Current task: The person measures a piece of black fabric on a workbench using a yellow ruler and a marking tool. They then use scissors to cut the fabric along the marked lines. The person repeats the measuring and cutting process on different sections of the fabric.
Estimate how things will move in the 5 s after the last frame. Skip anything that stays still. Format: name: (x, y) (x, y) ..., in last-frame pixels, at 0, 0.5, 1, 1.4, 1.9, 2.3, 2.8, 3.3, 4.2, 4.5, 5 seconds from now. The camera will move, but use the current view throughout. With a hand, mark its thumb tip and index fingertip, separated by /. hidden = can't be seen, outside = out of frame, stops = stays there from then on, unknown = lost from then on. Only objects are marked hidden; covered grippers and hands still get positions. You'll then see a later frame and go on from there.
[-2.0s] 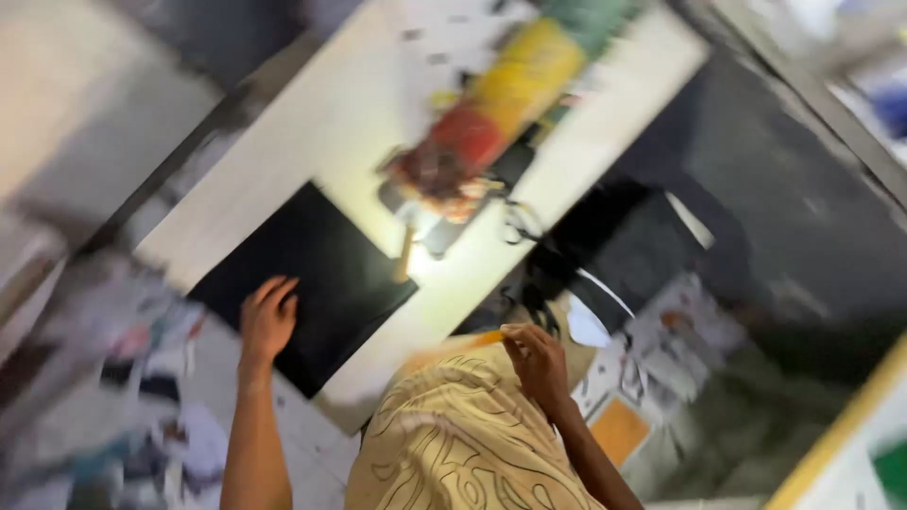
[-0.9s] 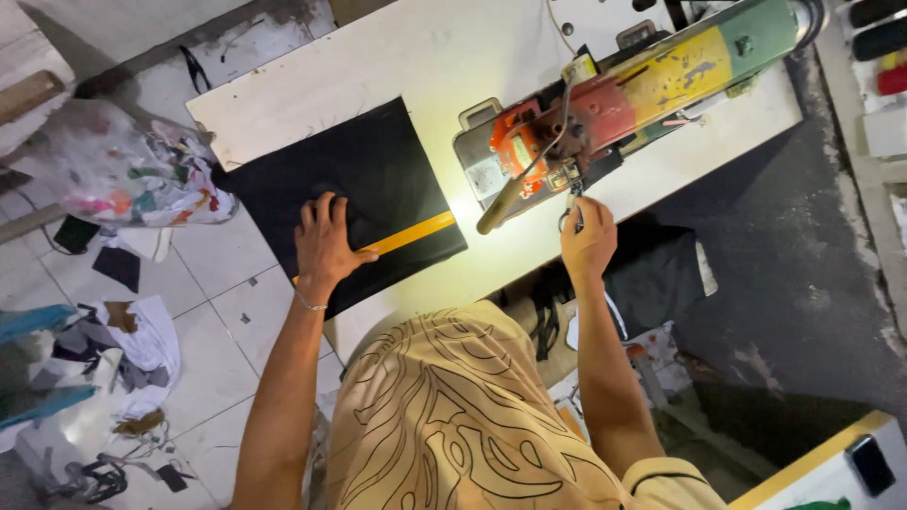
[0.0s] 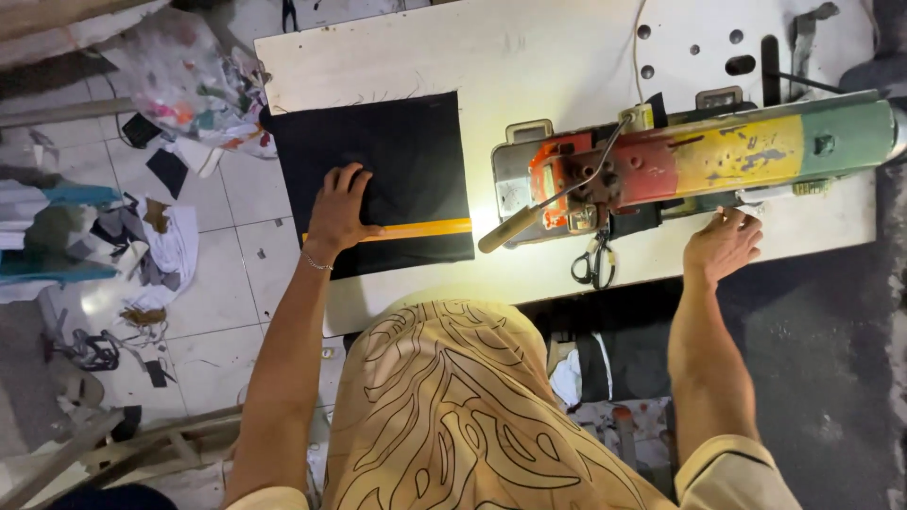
yellow ruler: (387, 232) (386, 231) (387, 233) (388, 232) (381, 182) (372, 131) (376, 130) (375, 130) (366, 148) (377, 165) (378, 173)
pink marking pencil: hidden hidden hidden hidden (415, 254) (413, 250) (401, 222) (393, 133) hidden hidden hidden
left hand: (383, 233)/(368, 175) (383, 232)/(371, 176) (376, 236)/(371, 177) (381, 233)/(386, 181) (376, 180)/(371, 143) (366, 131)/(362, 118) (374, 128)/(368, 123) (363, 127)/(372, 121) (373, 151)/(361, 138) (385, 214)/(377, 161) (393, 226)/(385, 178)
right hand: (724, 212)/(729, 214) (509, 272)/(507, 262) (417, 244)/(419, 242) (418, 260)/(421, 259) (411, 255)/(413, 251) (409, 253)/(413, 252) (400, 222)/(404, 221) (385, 131)/(396, 138) (421, 198)/(422, 197) (427, 198)/(425, 192) (423, 190)/(422, 185)

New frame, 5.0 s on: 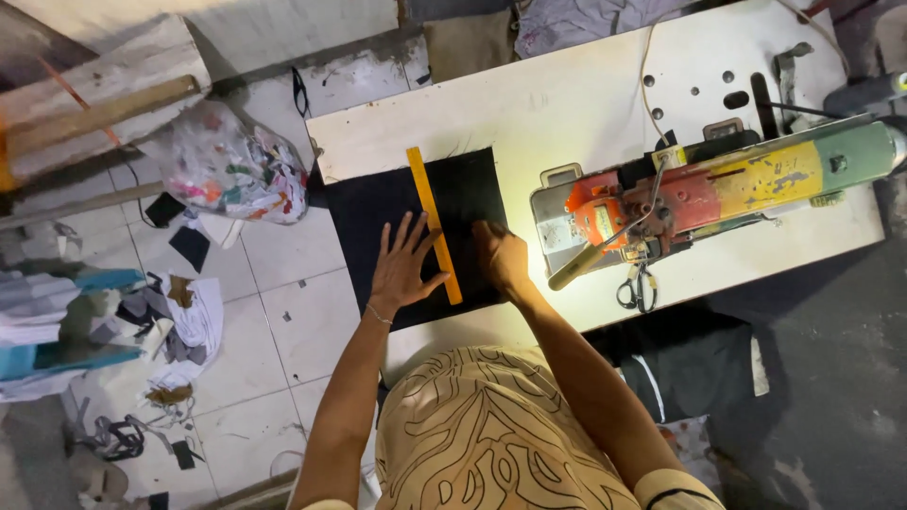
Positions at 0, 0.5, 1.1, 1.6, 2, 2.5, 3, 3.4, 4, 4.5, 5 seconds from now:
black-handled scissors: (638, 279) (638, 279) (638, 279) (638, 279) (638, 279) (638, 279) (650, 261) (644, 271) (500, 356) (500, 368) (480, 350)
pink marking pencil: hidden (447, 188) (435, 176) (437, 175) (439, 177) (519, 321) hidden hidden hidden hidden hidden
left hand: (453, 273)/(440, 230) (450, 275)/(440, 228) (447, 274)/(437, 226) (447, 272)/(438, 223) (448, 268)/(438, 221) (452, 271)/(442, 225) (430, 265)/(438, 229) (448, 271)/(439, 231) (449, 273)/(441, 232) (447, 263)/(435, 223) (444, 263)/(432, 222)
right hand: (478, 236)/(475, 232) (438, 193)/(447, 182) (427, 175)/(430, 171) (434, 180)/(435, 175) (436, 174)/(436, 177) (523, 323)/(526, 317) (631, 276)/(646, 265) (639, 284)/(651, 266) (495, 390)/(504, 349) (478, 401)/(498, 382) (462, 374)/(480, 364)

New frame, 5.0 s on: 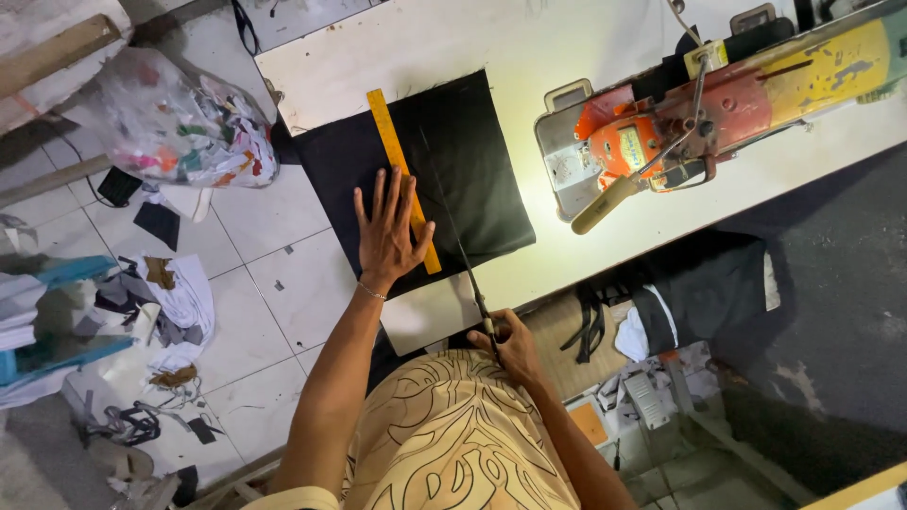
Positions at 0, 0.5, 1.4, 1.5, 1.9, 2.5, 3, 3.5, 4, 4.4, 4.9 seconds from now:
black-handled scissors: (483, 312) (480, 300) (475, 283) (476, 281) (468, 269) (462, 251) (453, 230) (443, 201) (439, 178) (434, 165) (431, 160)
right hand: (466, 337)/(484, 323) (471, 340)/(489, 329) (460, 321)/(480, 313) (462, 321)/(482, 314) (449, 300)/(471, 295) (445, 283)/(467, 279) (435, 259)/(458, 260) (430, 222)/(444, 235) (438, 212)/(442, 203) (437, 198)/(437, 188) (428, 212)/(429, 198)

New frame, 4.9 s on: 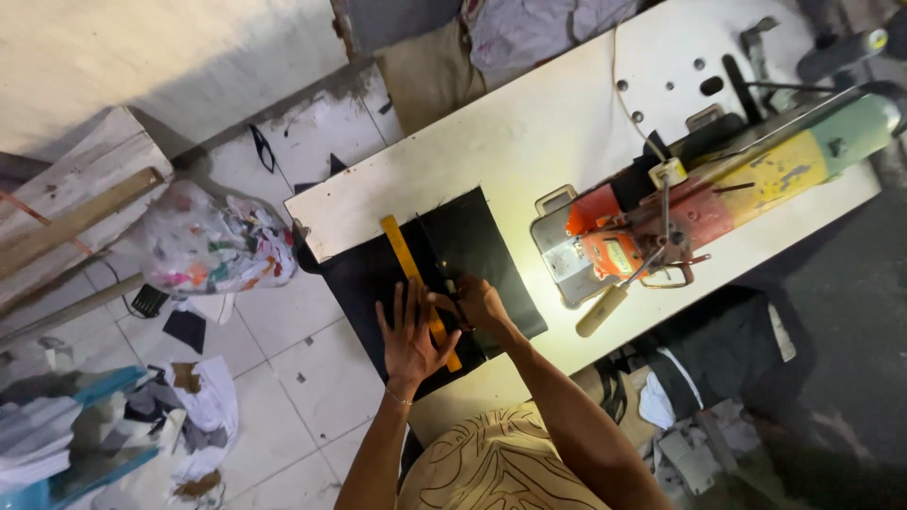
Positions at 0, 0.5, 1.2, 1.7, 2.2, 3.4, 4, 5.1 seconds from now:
yellow ruler: (421, 293) (410, 307) (415, 336) (432, 329) (484, 334) outside (767, 314) (805, 271)
black-handled scissors: (445, 272) (599, 365) (624, 300) stops
large black fabric piece: (432, 293) (398, 317) (403, 343) (403, 346) (403, 339) (458, 291) (463, 337) (491, 374)
black fabric strip: hidden (486, 277) (486, 277) (486, 277) (481, 280) (813, 356) hidden hidden
left hand: (461, 329)/(430, 288) (449, 337)/(401, 309) (450, 361)/(404, 336) (419, 374)/(398, 342) (427, 382)/(401, 341) (481, 328)/(452, 295) (507, 339)/(480, 321) (449, 344)/(402, 353)
right hand: (447, 317)/(446, 303) (580, 382)/(597, 373) (561, 321)/(571, 316) (426, 352)/(449, 347) (506, 351)/(504, 333) (839, 403)/(842, 410) (749, 328)/(765, 310) (528, 404)/(526, 378)

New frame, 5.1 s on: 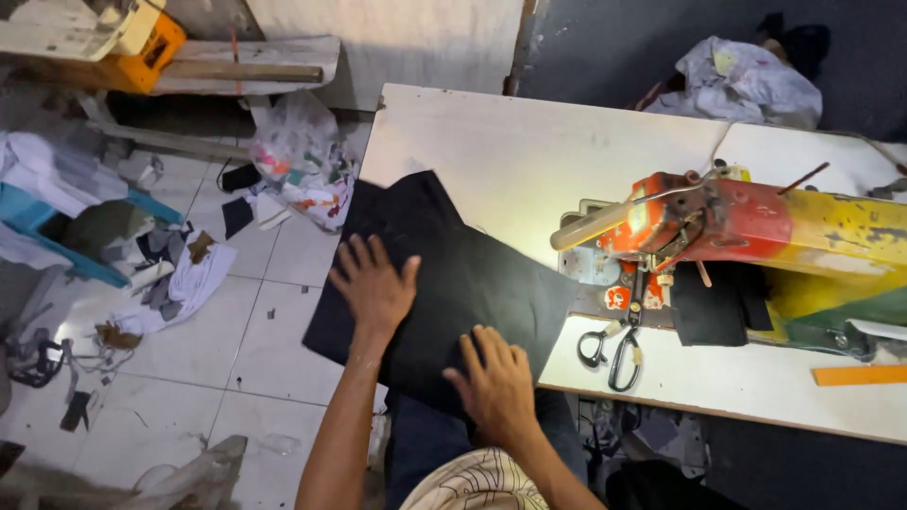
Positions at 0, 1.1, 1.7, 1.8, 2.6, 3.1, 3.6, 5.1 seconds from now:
large black fabric piece: (432, 297) (461, 239) (465, 228) stops
left hand: (414, 257)/(370, 237) (482, 236)/(469, 197) (488, 254)/(469, 216) (488, 254)/(470, 216) (487, 251)/(471, 214) (490, 226)/(470, 194) (477, 226)/(465, 194) (482, 221)/(471, 190)
right hand: (446, 370)/(463, 339) (547, 337)/(562, 319) (600, 323)/(610, 307) (601, 325)/(610, 309) (605, 323)/(617, 308) (605, 315)/(615, 303) stops

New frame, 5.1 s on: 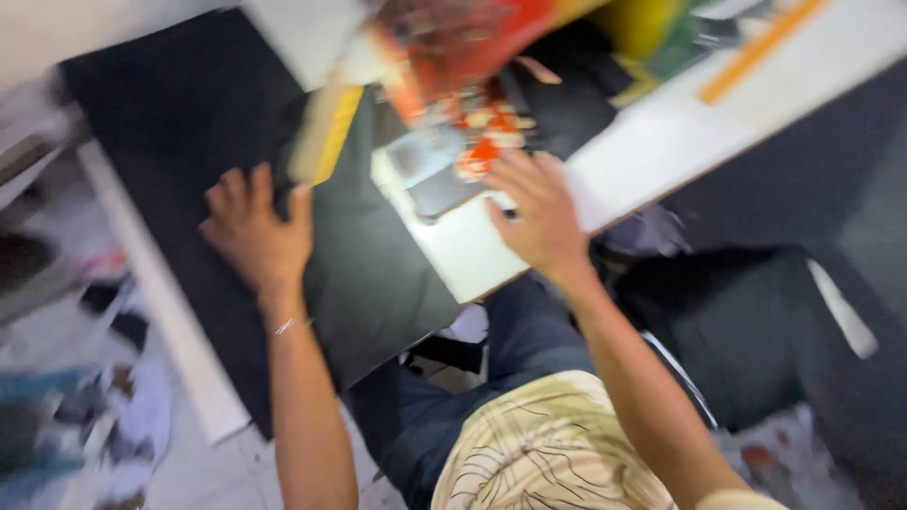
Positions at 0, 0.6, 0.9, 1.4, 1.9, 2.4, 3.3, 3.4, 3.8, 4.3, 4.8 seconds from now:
large black fabric piece: (262, 220) (262, 220) (262, 220) (280, 209) (273, 219) (268, 216) (274, 238) (267, 227) (265, 230) (252, 230) (257, 232)
left hand: (302, 192)/(261, 168) (413, 288)/(378, 253) (421, 249)/(393, 226) (356, 157)/(354, 156) (340, 160)/(317, 139) (330, 159)/(310, 123) (315, 208)/(286, 172) (303, 215)/(274, 181) (302, 217)/(276, 189) (311, 214)/(276, 184) (314, 200)/(272, 170)
right hand: (488, 201)/(487, 181) (492, 202)/(494, 183) (495, 198)/(496, 180) (492, 199)/(494, 182) (493, 202)/(495, 185) (488, 200)/(491, 181) (376, 201)/(402, 185) (362, 180)/(395, 166) (345, 147)/(364, 120) (367, 184)/(375, 131) (411, 277)/(408, 268)

